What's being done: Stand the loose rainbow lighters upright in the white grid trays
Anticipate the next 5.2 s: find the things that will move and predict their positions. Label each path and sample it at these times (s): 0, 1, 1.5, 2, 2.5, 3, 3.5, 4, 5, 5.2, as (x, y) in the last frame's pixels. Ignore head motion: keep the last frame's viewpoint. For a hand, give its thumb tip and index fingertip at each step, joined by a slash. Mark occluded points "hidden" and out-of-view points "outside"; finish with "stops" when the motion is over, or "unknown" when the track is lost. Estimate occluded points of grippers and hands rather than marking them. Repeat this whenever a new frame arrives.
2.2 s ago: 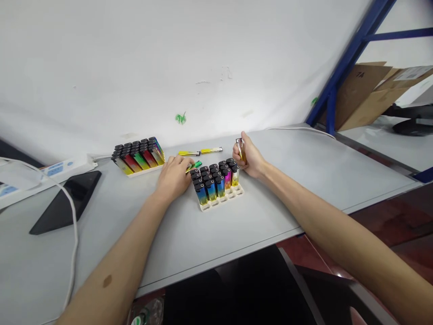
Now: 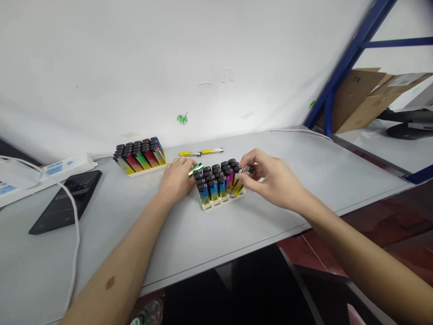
silver and yellow lighter: (239, 181) (231, 184) stops
green and yellow lighter: (196, 169) (197, 170) (198, 164) (204, 166) (224, 155) (242, 150) (240, 150) (244, 147) (248, 149) (260, 162)
left hand: (193, 174)/(197, 168) (195, 175)/(198, 170) (199, 167)/(201, 162) (195, 176)/(209, 163) (194, 178)/(205, 168) (196, 180)/(205, 175) (196, 180)/(204, 175) (195, 181)/(204, 174) (205, 157)/(207, 154) (203, 158)/(203, 157)
right hand: (241, 177)/(243, 169) (224, 185)/(237, 172) (229, 142)/(230, 149) (215, 167)/(214, 164) (224, 147)/(229, 149) (239, 132)/(233, 148) (235, 135)/(238, 147) (242, 138)/(246, 151) (247, 142)/(249, 150) (258, 157)/(260, 158)

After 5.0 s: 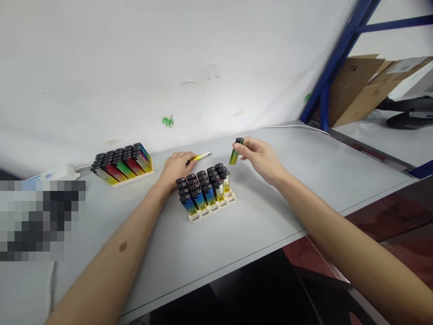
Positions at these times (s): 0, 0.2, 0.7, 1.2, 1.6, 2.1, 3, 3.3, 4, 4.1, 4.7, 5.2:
green and yellow lighter: (236, 152) (249, 167) (231, 186) stops
silver and yellow lighter: (201, 157) (201, 157) (201, 157) (201, 157) (193, 164) (230, 149) (231, 151) (231, 150) (247, 164) (225, 197) (194, 210) (192, 211)
silver and yellow lighter: (186, 162) (176, 164) hidden hidden hidden hidden hidden (172, 175) (175, 177) (176, 176) (179, 177) (179, 176)
left hand: (195, 160)/(198, 157) (193, 162)/(194, 161) (181, 172)/(183, 177) (179, 164)/(184, 171) (187, 165)/(193, 166) (183, 178)/(188, 178) (183, 182)/(189, 179) (176, 179)/(183, 172) (173, 183)/(174, 178) (174, 183)/(173, 178) (177, 185)/(174, 179) (178, 183)/(177, 178)
right hand: (235, 144)/(239, 153) (246, 161)/(250, 161) (227, 185)/(233, 182) (233, 159)/(232, 175) (202, 162)/(202, 160) (224, 136)/(231, 141) (228, 141)/(231, 154) (228, 143)/(232, 154) (237, 163)/(244, 160) (218, 197)/(227, 185) (194, 217)/(192, 203) (204, 177)/(203, 176)

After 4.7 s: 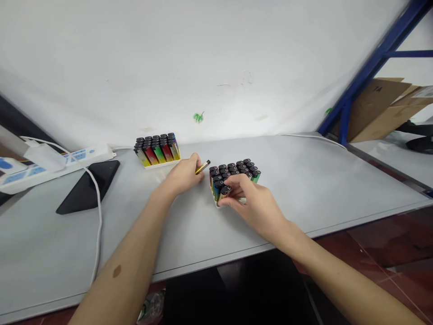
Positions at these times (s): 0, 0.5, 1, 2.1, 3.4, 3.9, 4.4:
silver and yellow lighter: (203, 167) (204, 166) (216, 161) (260, 157) (258, 149) (257, 155) (260, 148)
left hand: (201, 174)/(199, 169) (202, 172)/(202, 168) (216, 163)/(215, 161) (204, 174)/(209, 168) stops
right hand: (221, 201)/(223, 188) (238, 166)/(234, 166) (232, 162)/(230, 160) (251, 136)/(256, 144) (259, 133)/(257, 152) (257, 132)/(251, 153) (258, 140)/(261, 152)

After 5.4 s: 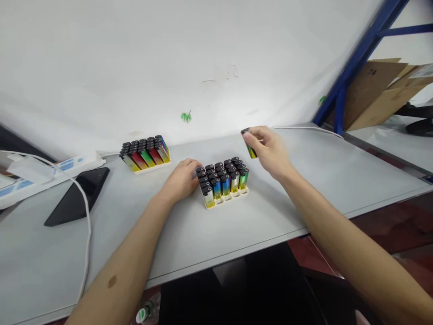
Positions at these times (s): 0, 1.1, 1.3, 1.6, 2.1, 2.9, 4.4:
silver and yellow lighter: (235, 181) (235, 181) (235, 181) (235, 181) (235, 181) (235, 171) (219, 155)
green and yellow lighter: (244, 179) (244, 179) (244, 179) (244, 179) (244, 179) (243, 171) (227, 153)
silver and yellow lighter: (208, 197) (208, 197) (208, 197) (208, 197) (208, 197) (209, 174) (197, 161)
silver and yellow lighter: (250, 144) (218, 192) (218, 192) (218, 192) (218, 192) (218, 174) (205, 159)
white grid tray of rainbow lighters: (223, 182) (223, 182) (223, 182) (223, 182) (223, 182) (224, 168) (211, 154)
left hand: (199, 176)/(203, 171) (199, 176)/(205, 171) (198, 175)/(204, 169) (197, 149)/(204, 157) (201, 148)/(213, 158) (221, 182)/(214, 161) (204, 171)/(194, 164)
right hand: (247, 133)/(246, 139) (226, 158)/(225, 164) (235, 129)/(225, 150) (244, 153)/(220, 154) (226, 183)/(223, 162) (228, 166)/(227, 143) (235, 163)/(232, 161)

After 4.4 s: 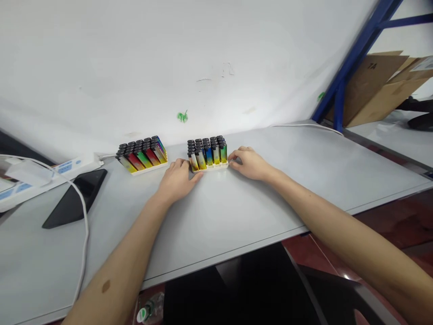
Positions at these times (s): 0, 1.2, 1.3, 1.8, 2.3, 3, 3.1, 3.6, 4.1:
silver and yellow lighter: (216, 155) (225, 174) (226, 174) (227, 176) (227, 176) (229, 177) (229, 178) (229, 176) (236, 189)
green and yellow lighter: (223, 153) (234, 167) (233, 168) (233, 170) (235, 173) (237, 178) (237, 178) (237, 177) hidden
silver and yellow lighter: (194, 162) (199, 175) (198, 175) (200, 178) stops
silver and yellow lighter: (201, 160) (208, 174) (208, 174) (209, 177) stops
white grid tray of rainbow lighters: (208, 154) (215, 169) (215, 168) (217, 174) stops
right hand: (231, 163)/(228, 161) (215, 172)/(217, 152) (215, 171)/(217, 152) (212, 169)/(214, 147) (212, 168)/(214, 158) (214, 166)/(215, 157) (214, 166)/(215, 157) (216, 160)/(218, 155) (223, 151)/(222, 157)

